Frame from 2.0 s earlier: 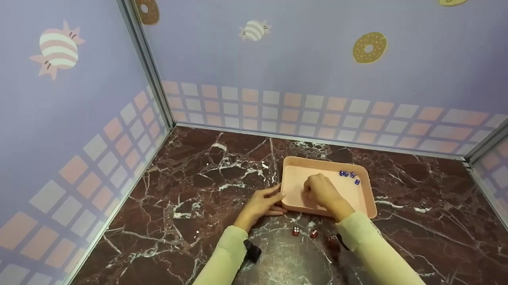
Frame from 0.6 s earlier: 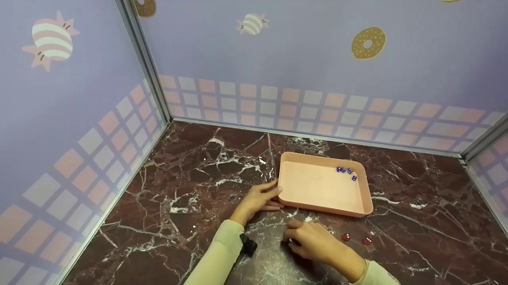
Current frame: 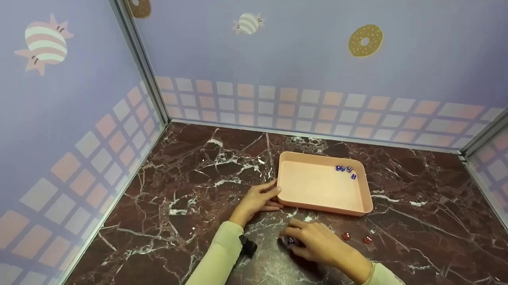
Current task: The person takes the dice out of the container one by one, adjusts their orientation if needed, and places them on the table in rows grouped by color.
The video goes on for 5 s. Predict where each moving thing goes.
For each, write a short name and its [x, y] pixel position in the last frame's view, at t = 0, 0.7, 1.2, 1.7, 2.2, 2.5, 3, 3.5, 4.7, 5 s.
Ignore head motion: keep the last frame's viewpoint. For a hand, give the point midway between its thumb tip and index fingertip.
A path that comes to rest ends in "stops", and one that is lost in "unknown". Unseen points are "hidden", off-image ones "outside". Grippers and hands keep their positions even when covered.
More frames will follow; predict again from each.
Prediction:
blue die: [349, 169] [349, 169] [349, 170] [350, 171] [344, 180] [340, 185] [332, 194] [322, 203] [311, 243] [311, 244]
right hand: [282, 237] [351, 166] [348, 167] [349, 169] [342, 179] [337, 185] [331, 190] [318, 201] [305, 241] [301, 235]

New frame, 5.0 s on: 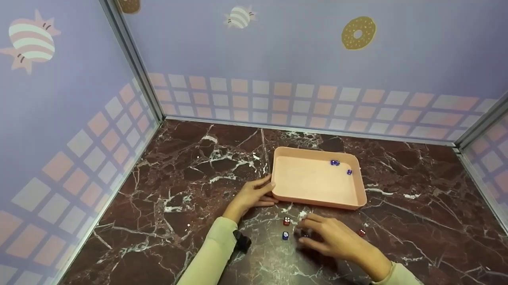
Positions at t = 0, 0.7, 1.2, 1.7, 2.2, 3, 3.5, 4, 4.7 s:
blue die: [337, 163] [337, 163] [337, 163] [338, 167] [337, 174] [332, 188] [329, 197] [326, 236] [324, 240]
right hand: [296, 230] [328, 168] [331, 159] [334, 162] [331, 173] [328, 183] [325, 195] [321, 238] [319, 239]

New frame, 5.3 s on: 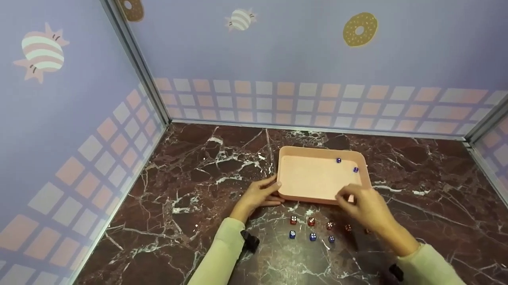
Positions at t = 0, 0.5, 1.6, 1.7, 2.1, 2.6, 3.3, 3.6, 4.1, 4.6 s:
blue die: [338, 160] [338, 160] hidden hidden hidden [336, 178] [360, 235] [352, 243] stops
right hand: [334, 196] [340, 160] [336, 171] [335, 171] [335, 175] [331, 172] [356, 232] [350, 240] [348, 241] [343, 231]

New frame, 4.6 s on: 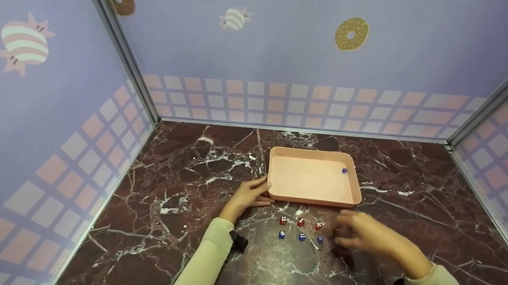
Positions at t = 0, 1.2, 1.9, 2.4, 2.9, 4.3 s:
blue die: [344, 171] [344, 170] [345, 173] hidden hidden [357, 246]
right hand: [332, 231] [342, 169] [342, 170] [342, 175] [338, 187] [353, 243]

